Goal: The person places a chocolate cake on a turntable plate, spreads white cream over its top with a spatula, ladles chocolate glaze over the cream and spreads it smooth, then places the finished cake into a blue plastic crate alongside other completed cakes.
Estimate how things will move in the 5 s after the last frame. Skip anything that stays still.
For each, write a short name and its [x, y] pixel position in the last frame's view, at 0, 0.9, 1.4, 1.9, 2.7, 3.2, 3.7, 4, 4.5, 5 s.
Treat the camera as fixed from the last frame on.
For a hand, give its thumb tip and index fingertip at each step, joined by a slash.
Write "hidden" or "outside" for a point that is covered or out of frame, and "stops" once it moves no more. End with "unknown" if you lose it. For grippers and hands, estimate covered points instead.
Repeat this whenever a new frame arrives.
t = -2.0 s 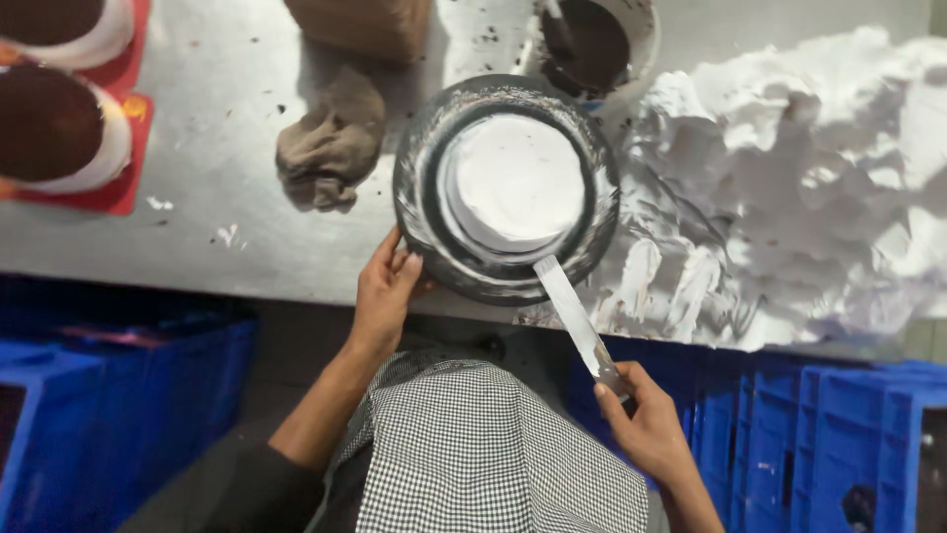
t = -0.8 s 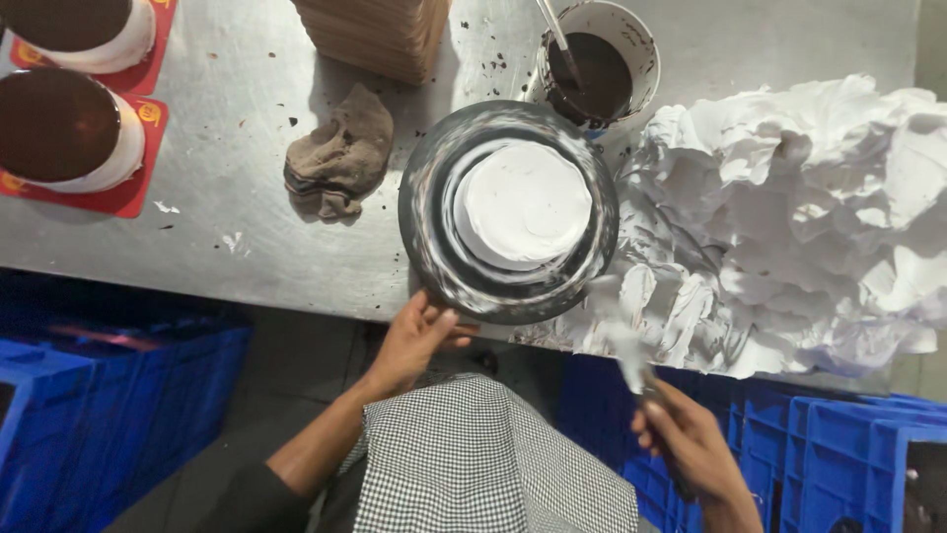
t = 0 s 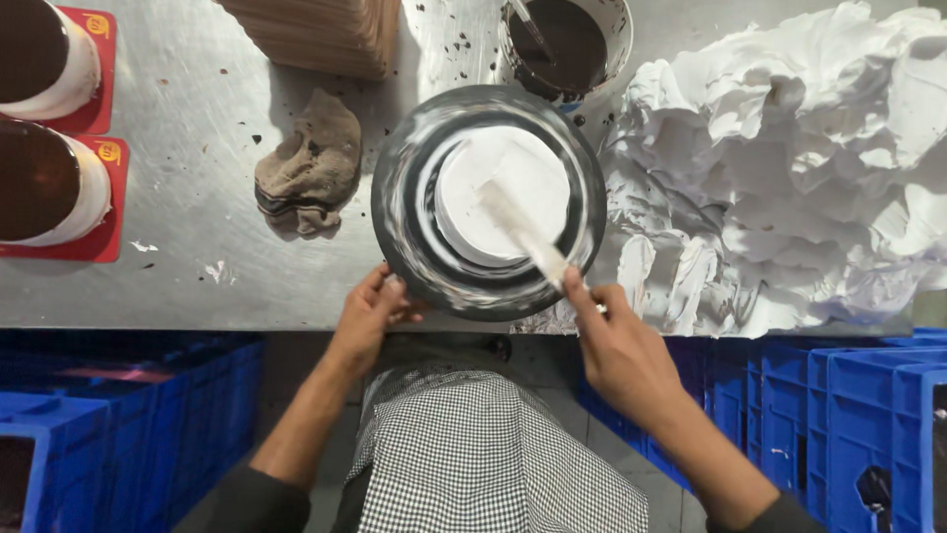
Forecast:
long metal icing spatula with black handle: [550, 266] [537, 287] [518, 287] [398, 339] [649, 399] [622, 426] [336, 312] [358, 350] [631, 218] [211, 160]
crumpled brown cloth: [309, 166] [309, 166] [309, 166] [309, 166] [326, 159] [244, 204] [366, 353] [254, 313] [283, 164] [283, 164]
left hand: [405, 269]/[414, 256] [491, 391]/[507, 362] [475, 387]/[492, 359] [301, 212]/[309, 161] [324, 201]/[336, 138] [242, 210]/[241, 174] [352, 374]/[339, 334] [254, 319]/[242, 295] [354, 251]/[358, 183] [277, 298]/[293, 253]
right hand: [591, 329]/[575, 264] [551, 371]/[558, 309] [532, 379]/[541, 313] [484, 421]/[472, 386] [627, 436]/[649, 412] [629, 448]/[616, 455] [443, 364]/[456, 354] [445, 378]/[456, 363] [583, 342]/[578, 300] outside

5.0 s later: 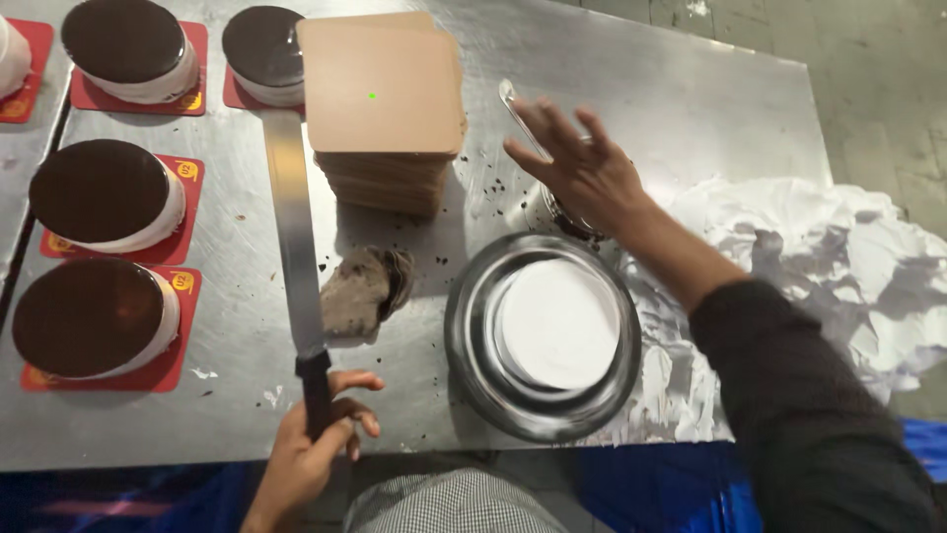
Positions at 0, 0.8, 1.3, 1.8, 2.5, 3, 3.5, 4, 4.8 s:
long metal icing spatula with black handle: [303, 296] [359, 299] [376, 328] [388, 339] [351, 310] [561, 340] [603, 364] [590, 389] [584, 396]
round dark cake turntable: [542, 338] [542, 338] [541, 335] [542, 334] [540, 332] [540, 332] [525, 324] stops
round white-frosted cake: [558, 324] [558, 324] [558, 324] [558, 324] [558, 324] [558, 324] [538, 313] stops
metal ladle: [530, 130] [625, 207] [665, 247] [653, 329] [653, 295] [553, 177] stops
left hand: [350, 425]/[369, 380] [418, 418]/[424, 366] [438, 423]/[440, 378] [457, 435]/[455, 390] [414, 417]/[418, 375] [530, 480]/[525, 446] [475, 251]/[477, 264] [506, 437]/[516, 437] [500, 437]/[509, 438]
right hand: [561, 147]/[508, 135] [676, 233]/[670, 223] [712, 292]/[702, 288] [720, 388]/[712, 349] [684, 364]/[654, 341] [563, 415]/[530, 390] [629, 439]/[624, 383] [616, 462]/[611, 405] [610, 470]/[606, 410]

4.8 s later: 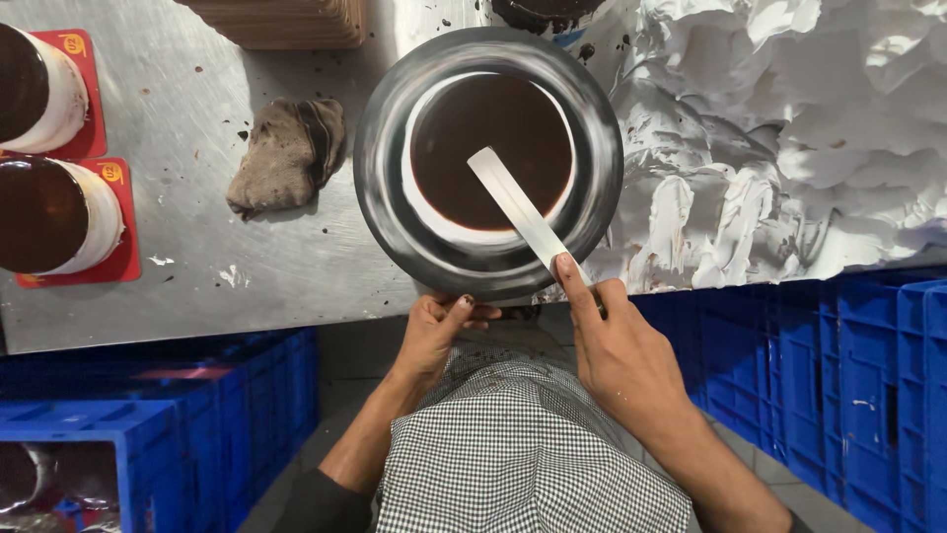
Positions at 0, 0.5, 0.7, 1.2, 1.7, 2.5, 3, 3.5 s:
long metal icing spatula with black handle: [542, 241] [528, 243] [486, 268] [669, 150] [585, 295] [525, 249] [507, 292] [491, 312]
left hand: [470, 297]/[485, 297] [455, 290]/[468, 286] [419, 273]/[425, 257] [372, 203]/[395, 210] [577, 355]/[608, 291] [514, 293]/[521, 240] [499, 333]/[506, 279] [480, 347]/[489, 302]
right hand: [577, 323]/[565, 255] [569, 326]/[551, 257] [549, 330]/[521, 268] [683, 223]/[678, 158] [529, 370]/[605, 253] [488, 306]/[528, 217] [472, 346]/[513, 253] [456, 370]/[496, 277]

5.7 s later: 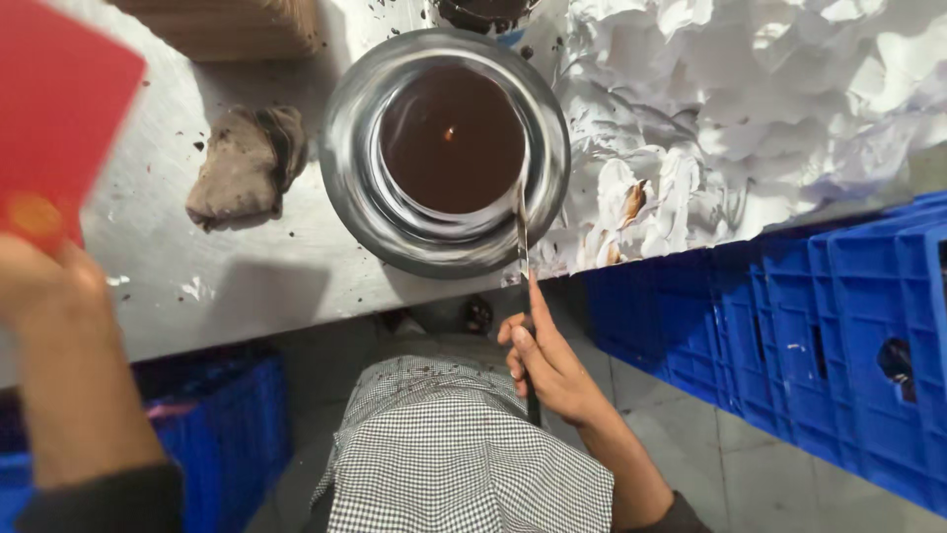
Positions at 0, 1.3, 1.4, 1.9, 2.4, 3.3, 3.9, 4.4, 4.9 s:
long metal icing spatula with black handle: [525, 281] [540, 189] [535, 193] [383, 292] [348, 325] [267, 296] [266, 240] [590, 213] [481, 252]
round white-frosted cake: [451, 141] [451, 141] [450, 140] [242, 310] [2, 478] outside outside hidden hidden
red square cake board: [52, 126] [363, 276] [370, 276] [265, 347] outside outside outside hidden hidden
left hand: [13, 194]/outside [413, 306]/[407, 280] [421, 304]/[417, 278] [359, 340]/[325, 317] [190, 479]/[103, 462] outside [108, 335]/[106, 273] [322, 62]/[349, 96] [473, 338]/[478, 315]
right hand: [520, 337]/[536, 281] [555, 201]/[541, 159] [550, 209]/[536, 169] [407, 297]/[375, 272] [389, 339]/[370, 329] [284, 327]/[277, 299] [310, 309]/[287, 238] [618, 286]/[610, 235] [539, 321]/[507, 264]

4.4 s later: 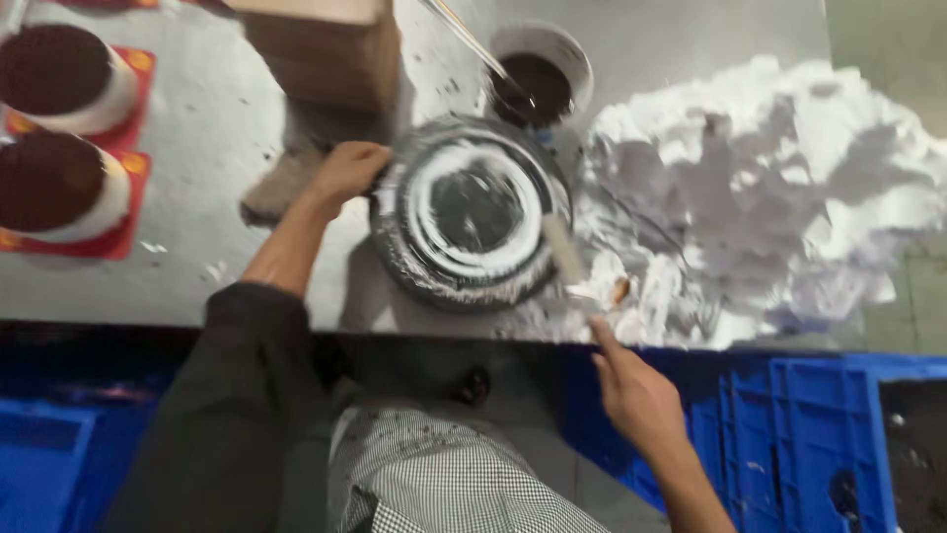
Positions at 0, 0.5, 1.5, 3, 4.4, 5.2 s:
long metal icing spatula with black handle: [580, 293] [480, 306] outside outside [806, 385] [500, 282]
round dark chocolate sponge cake: hidden hidden hidden [921, 512] [855, 286] [466, 202]
left hand: [394, 126]/[405, 155] [454, 385]/[463, 365] [472, 186]/[464, 152] [873, 472]/[913, 502] [757, 334]/[850, 278] [433, 253]/[399, 193]
right hand: [594, 363]/[594, 315] [517, 381]/[500, 322] outside outside [784, 440]/[836, 409] [508, 326]/[520, 283]

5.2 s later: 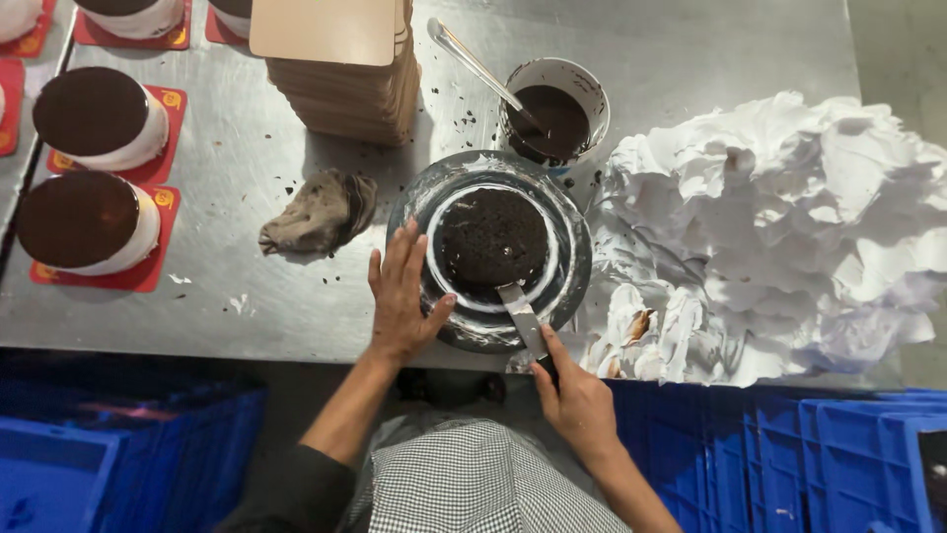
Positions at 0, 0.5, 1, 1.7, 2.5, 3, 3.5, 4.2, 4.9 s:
long metal icing spatula with black handle: [525, 323] [541, 348] [548, 267] [540, 299] [597, 360] [576, 289] [386, 340] [610, 412] [611, 449]
crumpled brown cloth: [320, 215] [320, 215] [320, 215] [333, 209] [345, 222] [312, 270] [280, 275] [366, 233] [353, 264]
left hand: [458, 295]/[425, 236] [474, 291]/[492, 240] [423, 260]/[375, 190] [331, 216]/[328, 198] [336, 241]/[366, 178] [320, 270]/[307, 244] [302, 288]/[294, 263] [346, 266]/[329, 218] [424, 273]/[393, 218]
right hand: [533, 369]/[546, 325] [573, 401]/[581, 362] [585, 332]/[565, 276] [569, 383]/[563, 340] [621, 420]/[607, 407] [582, 345]/[571, 338] [464, 404]/[457, 371] [609, 427]/[633, 402] [618, 469]/[620, 432]

